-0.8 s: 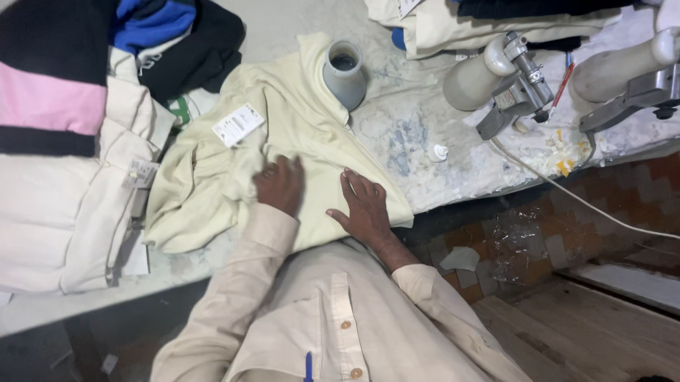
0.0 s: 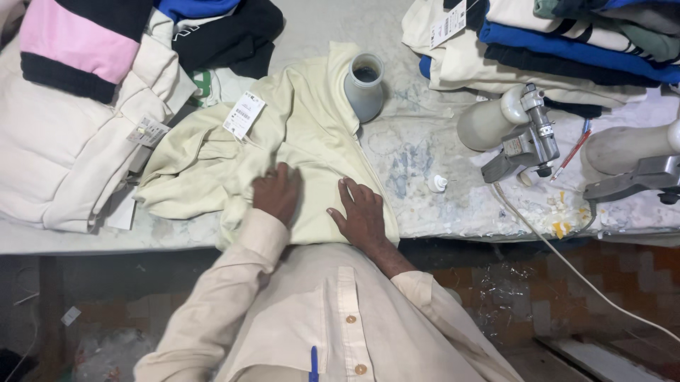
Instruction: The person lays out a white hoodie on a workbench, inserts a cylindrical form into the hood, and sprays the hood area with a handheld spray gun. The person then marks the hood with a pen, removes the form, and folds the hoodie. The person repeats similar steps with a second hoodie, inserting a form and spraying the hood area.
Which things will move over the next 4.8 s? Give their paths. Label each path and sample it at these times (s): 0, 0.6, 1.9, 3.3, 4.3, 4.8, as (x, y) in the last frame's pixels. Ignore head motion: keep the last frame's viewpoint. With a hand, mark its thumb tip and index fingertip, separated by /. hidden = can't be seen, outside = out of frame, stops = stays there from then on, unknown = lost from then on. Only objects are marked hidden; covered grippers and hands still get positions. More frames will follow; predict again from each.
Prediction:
pale cream hoodie with tag: (278, 154) (280, 150) (286, 151) (279, 166) (281, 172) (282, 173)
left hand: (290, 183)/(295, 166) (309, 181)/(315, 163) (289, 176)/(296, 155) (73, 214)/(64, 201) (130, 182)/(121, 187) (132, 181)/(122, 188)
right hand: (330, 212)/(342, 181) (329, 211)/(341, 182) (330, 212)/(342, 183) (242, 267)/(242, 242) (279, 220)/(280, 220) (286, 219)/(288, 213)

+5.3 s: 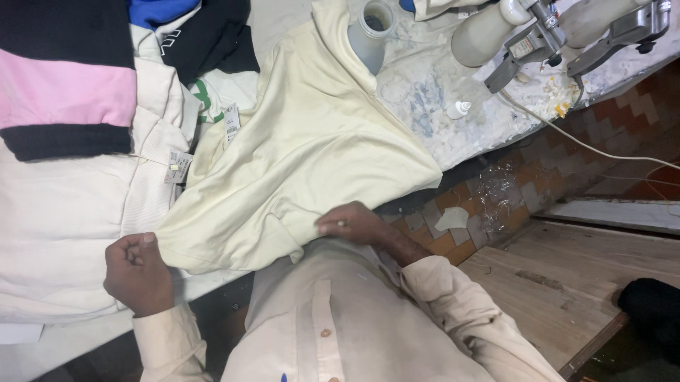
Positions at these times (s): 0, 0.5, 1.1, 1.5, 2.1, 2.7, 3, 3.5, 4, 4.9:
pale cream hoodie with tag: (300, 159) (294, 162) (290, 190) (286, 188) (293, 208) (285, 189) (285, 200) (282, 219) (384, 244) (399, 326)
left hand: (149, 235)/(142, 243) (235, 243)/(207, 237) (230, 273)/(219, 270) (259, 285)/(242, 273) (147, 240)/(91, 238) (256, 208)/(215, 177) (260, 209)/(236, 185) (253, 197)/(231, 178) (341, 248)/(337, 235) outside/(180, 377)
right hand: (323, 229)/(320, 224) (375, 118)/(387, 108) (417, 176)/(419, 180) (400, 174)/(403, 182) (426, 162)/(419, 147) (308, 164)/(302, 118) (297, 155)/(287, 148) (384, 248)/(366, 238) (448, 250)/(418, 245) (543, 233)/(537, 234)

